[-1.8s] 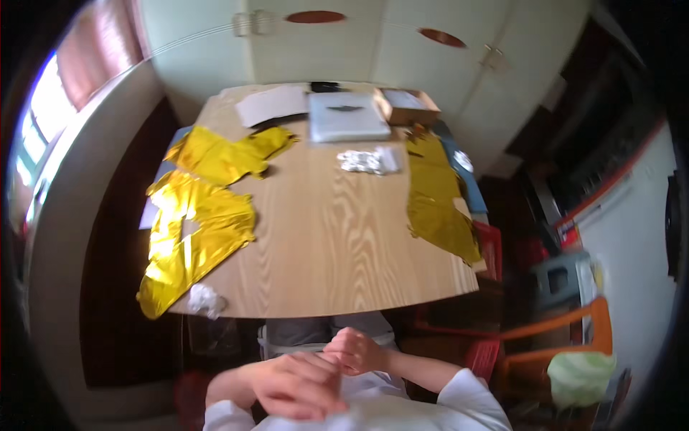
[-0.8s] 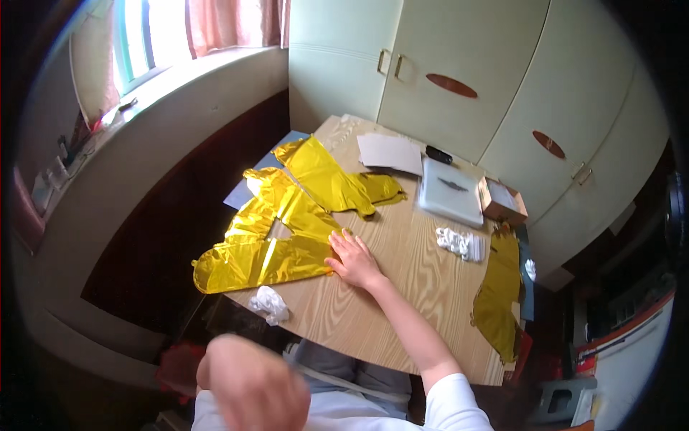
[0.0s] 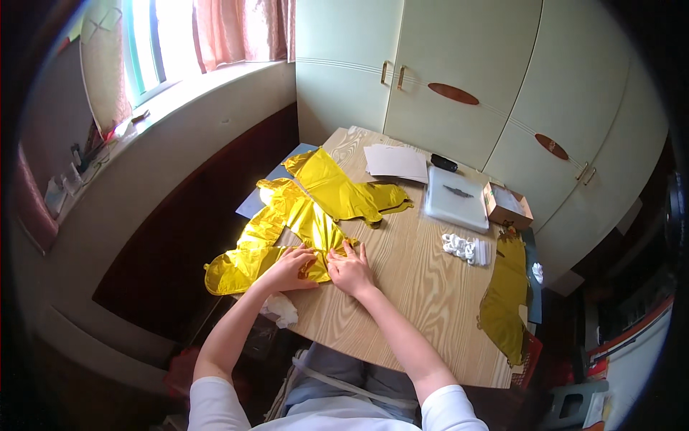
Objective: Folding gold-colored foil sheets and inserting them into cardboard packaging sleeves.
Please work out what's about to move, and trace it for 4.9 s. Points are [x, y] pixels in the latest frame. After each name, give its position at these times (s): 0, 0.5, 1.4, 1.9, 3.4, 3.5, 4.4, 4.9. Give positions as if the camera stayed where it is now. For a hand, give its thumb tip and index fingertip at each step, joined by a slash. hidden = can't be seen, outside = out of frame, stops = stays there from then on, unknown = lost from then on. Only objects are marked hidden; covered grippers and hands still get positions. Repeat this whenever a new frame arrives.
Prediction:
gold foil letter A balloon: [293, 237] [288, 234] [274, 242] [215, 219] [389, 295] [398, 293] [405, 299] [409, 285]
left hand: [316, 287]/[315, 256] [319, 285]/[315, 256] [258, 223]/[258, 227] [169, 197]/[165, 202] [393, 233]/[377, 237] [396, 239]/[379, 241] [404, 315]/[414, 283] [479, 310]/[481, 305]
right hand: [330, 264]/[328, 258] [324, 258]/[319, 245] [328, 266]/[336, 241] unknown

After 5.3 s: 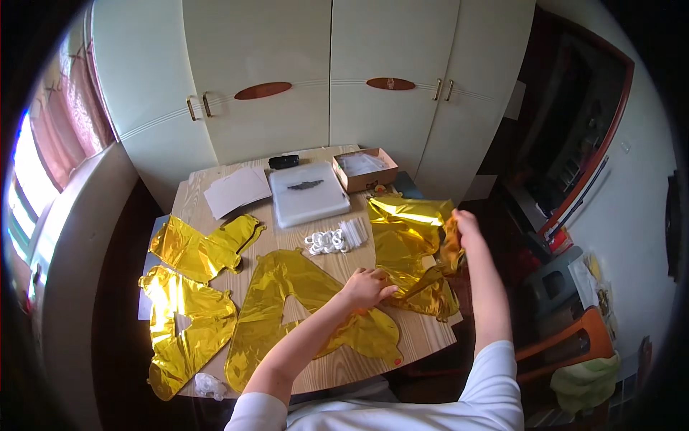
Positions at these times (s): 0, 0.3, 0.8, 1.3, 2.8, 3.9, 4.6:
gold foil rounded letter balloon: [418, 232] [466, 180] [467, 166] [319, 325] [317, 313] stops
left hand: [395, 288]/[388, 286] [393, 288]/[385, 286] [388, 290]/[387, 282] [287, 313]/[282, 297] [303, 321]/[290, 291] unknown
right hand: [453, 208]/[450, 213] [494, 157]/[489, 159] [471, 142]/[470, 139] [314, 387]/[303, 383] [351, 345]/[351, 310] [369, 357]/[376, 351] [375, 346]/[369, 336]

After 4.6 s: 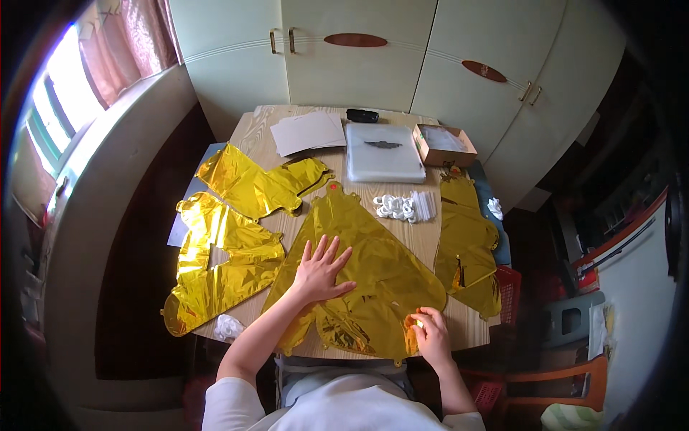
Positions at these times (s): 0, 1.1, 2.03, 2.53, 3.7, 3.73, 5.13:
gold foil rounded letter balloon: [364, 280] [334, 263] stops
right hand: [416, 327]/[415, 315] [287, 227]/[281, 210] [280, 203]/[282, 201] [277, 205]/[276, 204] [276, 200]/[276, 197] [275, 200]/[276, 197] [269, 201]/[267, 202]

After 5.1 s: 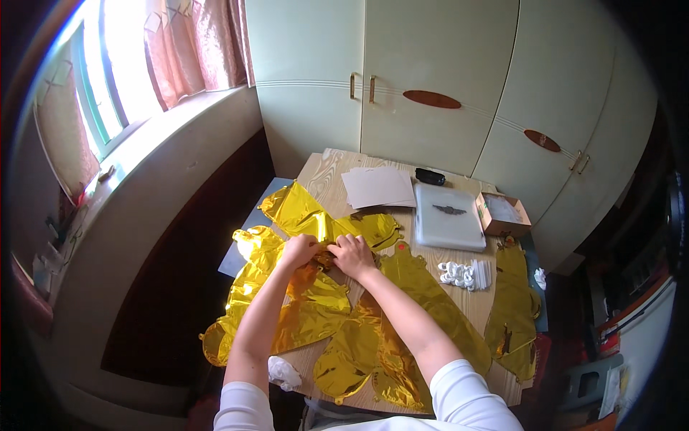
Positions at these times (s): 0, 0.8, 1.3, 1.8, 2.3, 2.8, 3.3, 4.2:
gold foil angular letter balloon: [321, 224] [322, 224] [331, 209] [299, 184] [239, 208] [366, 268] [394, 275] [417, 285]
left hand: [320, 246]/[315, 246] [315, 238]/[314, 235] [298, 185]/[299, 179] [253, 146]/[256, 131] [229, 134]/[228, 125] [356, 224]/[351, 223] [369, 243]/[362, 236] [383, 296]/[382, 284]
right hand: [336, 251]/[333, 251] [324, 267]/[323, 254] [322, 266]/[319, 254] [321, 266]/[317, 254] [319, 259]/[330, 232] [353, 318]/[402, 255] [459, 269]/[460, 263] [504, 246]/[506, 240]

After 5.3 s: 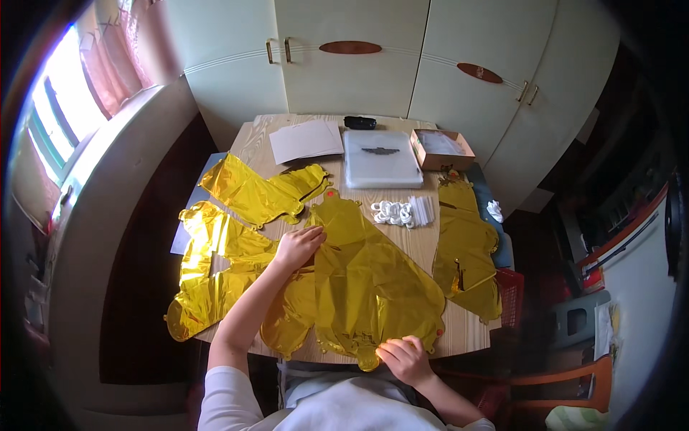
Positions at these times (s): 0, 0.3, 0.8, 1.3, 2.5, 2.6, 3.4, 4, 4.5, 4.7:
left hand: [316, 243]/[323, 233] [322, 258]/[326, 238] unknown
right hand: [384, 355]/[380, 350] [384, 355]/[380, 351] [385, 355]/[382, 350] [386, 354]/[384, 350] [385, 260]/[395, 249] [383, 263]/[393, 248] [375, 290]/[370, 272] [369, 278]/[367, 262] [368, 286]/[364, 245] [371, 287]/[366, 245]

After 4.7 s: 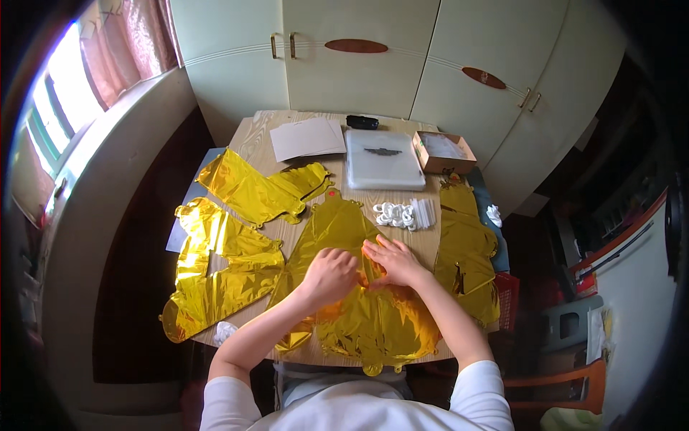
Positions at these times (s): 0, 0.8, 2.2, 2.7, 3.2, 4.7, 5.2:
left hand: [358, 282]/[352, 265] [357, 282]/[371, 261] [363, 289]/[370, 261] unknown
right hand: [371, 289]/[365, 246] [369, 294]/[365, 245] [348, 354]/[356, 353] [329, 356]/[333, 352] [378, 337]/[375, 320] [372, 355]/[376, 305] [377, 369]/[373, 340]

